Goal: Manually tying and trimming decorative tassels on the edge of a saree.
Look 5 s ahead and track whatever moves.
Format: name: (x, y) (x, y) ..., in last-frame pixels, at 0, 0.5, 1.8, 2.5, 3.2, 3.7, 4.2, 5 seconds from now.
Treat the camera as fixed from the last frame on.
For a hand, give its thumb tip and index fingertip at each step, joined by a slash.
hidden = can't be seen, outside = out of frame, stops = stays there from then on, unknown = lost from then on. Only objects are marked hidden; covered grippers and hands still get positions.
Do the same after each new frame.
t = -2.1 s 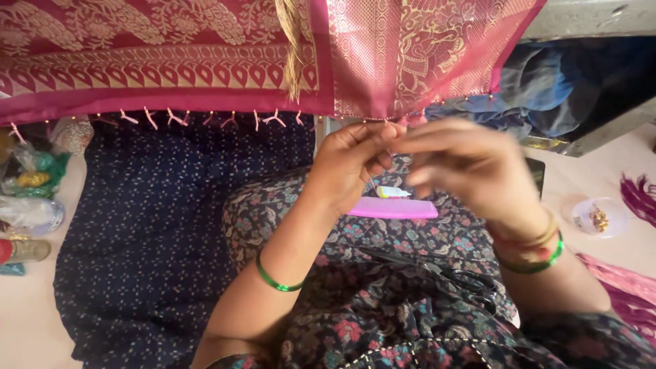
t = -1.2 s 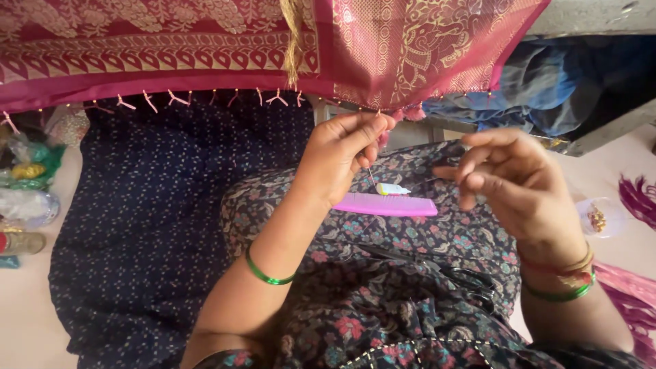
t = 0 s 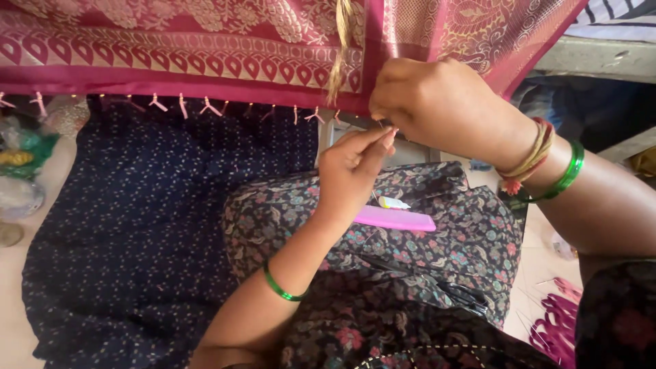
pink thread bundle with needle: (390, 147) (390, 147) (385, 165) (377, 168) (384, 166) (393, 160) (386, 165) (387, 155)
left hand: (390, 140)/(394, 130) (386, 141)/(387, 137) (389, 145)/(393, 141) (384, 150)/(388, 142) (385, 142)/(388, 134) (387, 151)/(391, 145) (389, 146)/(380, 147) (402, 147)/(394, 140)
right hand: (386, 118)/(381, 112) (405, 120)/(396, 104) (405, 151)/(419, 134) (407, 157)/(412, 142) (389, 116)/(387, 112) (427, 150)/(425, 134) (394, 129)/(389, 122) (415, 135)/(410, 134)

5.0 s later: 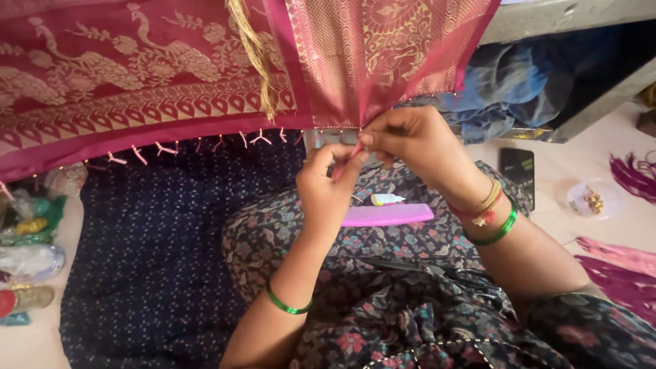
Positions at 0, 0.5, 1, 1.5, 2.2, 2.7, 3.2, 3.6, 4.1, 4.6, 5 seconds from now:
pink thread bundle with needle: (346, 164) (346, 169) (335, 172) (340, 170) (334, 162) (340, 176) (342, 169) stops
left hand: (361, 152)/(352, 147) (344, 152)/(335, 149) (358, 155)/(352, 156) (363, 154)/(362, 149) (352, 152)/(352, 151) (363, 164)/(364, 157) (355, 149)/(360, 118) (333, 147)/(335, 140) (336, 127)/(328, 134) (359, 143)/(357, 138) (341, 141)/(341, 142)
right hand: (368, 139)/(364, 139) (363, 145)/(359, 141) (359, 142)/(363, 135) (386, 150)/(370, 141) (369, 147)/(363, 136) (366, 134)/(371, 129) (366, 154)/(365, 142) (367, 144)/(367, 135) (382, 141)/(358, 135) (372, 144)/(368, 137) (356, 140)/(343, 110)

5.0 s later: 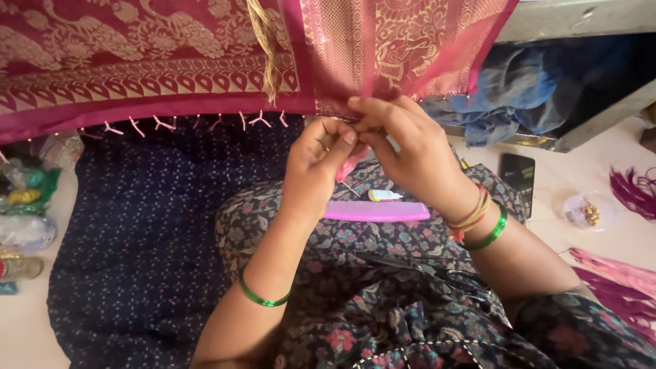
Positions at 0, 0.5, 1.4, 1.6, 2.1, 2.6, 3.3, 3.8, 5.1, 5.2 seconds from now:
black-handled scissors: (426, 269) (426, 269) (426, 269) (426, 269) (426, 269) (426, 269) (473, 273) (407, 187) (404, 137) (398, 135)
pink thread bundle with needle: (351, 162) (349, 148) (356, 160) (356, 158) (356, 159) (352, 158) (343, 156) (336, 164) (330, 148) (330, 148)
left hand: (351, 135)/(351, 136) (355, 136)/(351, 130) (364, 144)/(358, 139) (364, 142)/(357, 138) (338, 128)/(333, 134) (353, 149)/(351, 149) (328, 126)/(323, 127) (319, 128)/(316, 129) (338, 114)/(347, 109) (341, 115)/(351, 116)
right hand: (367, 134)/(357, 103) (371, 129)/(364, 121) (382, 143)/(384, 127) (382, 138)/(382, 133) (386, 139)/(385, 138) (404, 223)/(404, 217) (493, 314)/(489, 299) (439, 225)/(445, 221) (442, 182)/(465, 147) (438, 176)/(462, 141)

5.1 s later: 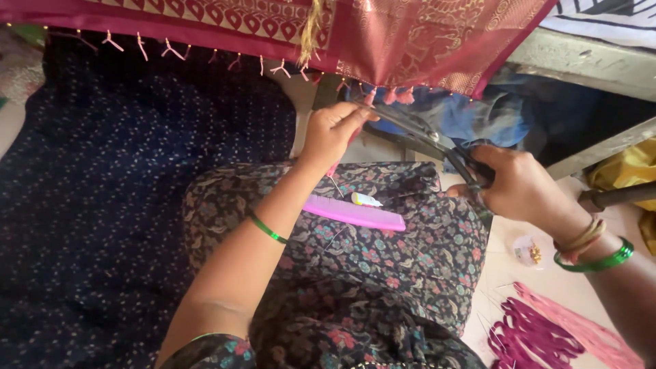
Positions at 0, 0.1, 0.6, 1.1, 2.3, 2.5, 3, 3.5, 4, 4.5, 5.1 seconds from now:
pink plastic comb: (354, 214) (354, 214) (354, 214) (354, 214) (354, 214) (354, 214) (354, 214) (354, 214) (354, 214) (378, 229) (447, 295)
black-handled scissors: (436, 140) (432, 138) (426, 136) (395, 282) stops
pink thread bundle with needle: (348, 141) (348, 142) (337, 161) (333, 154) (490, 162) (494, 164) (452, 193) (524, 181) (428, 233) (412, 170) (614, 225)
left hand: (365, 111)/(372, 109) (367, 113)/(374, 116) (367, 117)/(372, 116) (346, 113)/(351, 111) (391, 87)/(406, 109) (397, 105)/(409, 110) (423, 194)/(423, 174) (356, 192)/(347, 193) (415, 218)/(417, 208) (391, 147)/(393, 143) (567, 193)/(574, 181)
right hand: (451, 194)/(475, 167) (448, 188)/(474, 161) (442, 186)/(467, 166) (430, 291)/(415, 273) (505, 144)/(507, 136) (523, 149)/(525, 140) (457, 186)/(458, 180) (582, 177)/(560, 183) (427, 205)/(438, 199) (413, 245)/(409, 226) (501, 288)/(510, 273)

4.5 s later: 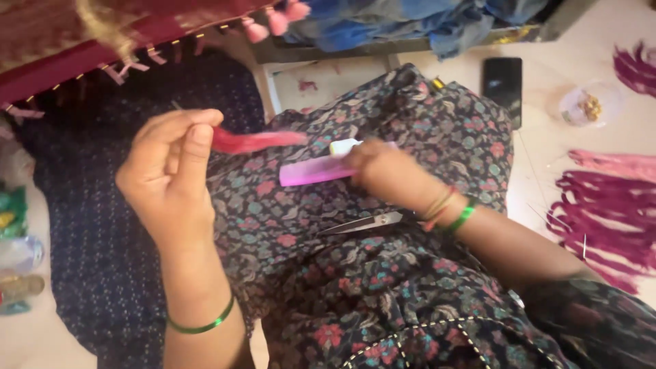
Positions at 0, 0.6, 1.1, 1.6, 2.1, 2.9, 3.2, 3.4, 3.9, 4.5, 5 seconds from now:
pink plastic comb: (333, 167) (426, 200) (482, 113) (505, 85) (427, 122) (413, 147) (471, 121) (516, 94) (479, 114) (473, 108) (459, 113)
pink thread bundle with needle: (251, 140) (549, 55) (455, 126) (437, 125) (421, 136) (420, 131) (416, 135) (413, 133) (412, 136) (411, 137) (407, 139)
left hand: (210, 128)/(211, 121) (468, 45)/(470, 22) (407, 138)/(406, 142) (376, 143)/(374, 148) (357, 152)/(354, 157) (352, 154)/(350, 159) (355, 157)/(353, 163) stops
right hand: (358, 178)/(343, 162) (466, 176)/(466, 160) (498, 136)/(503, 126) (506, 125)/(513, 120) (482, 142)/(484, 134) (464, 168)/(459, 150) (493, 147)/(494, 135) (501, 142)/(506, 135) (497, 145)/(501, 137) (496, 144)/(499, 139) (485, 147)/(488, 148)

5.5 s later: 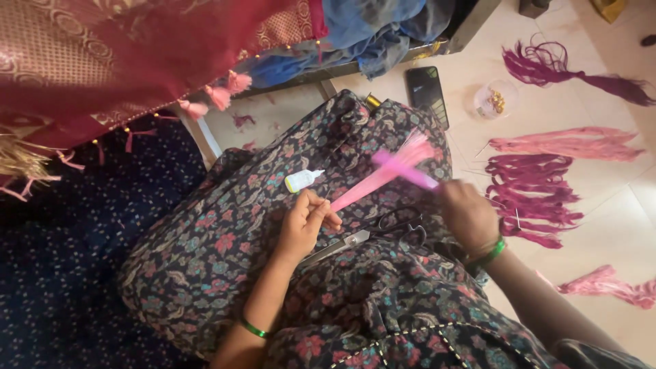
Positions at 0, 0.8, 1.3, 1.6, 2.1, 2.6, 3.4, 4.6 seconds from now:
pink plastic comb: (409, 171) (450, 144) (474, 138) (240, 268) stops
pink thread bundle with needle: (379, 177) (382, 176) (367, 180) (300, 193) (337, 134) (311, 160) (36, 248) hidden
gold thread bundle: (23, 159) (23, 159) (23, 159) (23, 159) (23, 159) (23, 159) (31, 47) (151, 80)
left hand: (325, 203)/(324, 207) (325, 203)/(324, 207) (303, 191)/(303, 195) (325, 181)/(320, 177) (304, 186)/(302, 181) (106, 179)/(98, 167) (126, 185)/(132, 180) (145, 241)/(140, 236)
right hand: (446, 192)/(446, 187) (455, 174)/(461, 176) (473, 173)/(471, 172) (383, 213)/(371, 189) (383, 81)/(366, 83) (315, 118)/(287, 111) (5, 142)/outside (180, 200)/(137, 204)

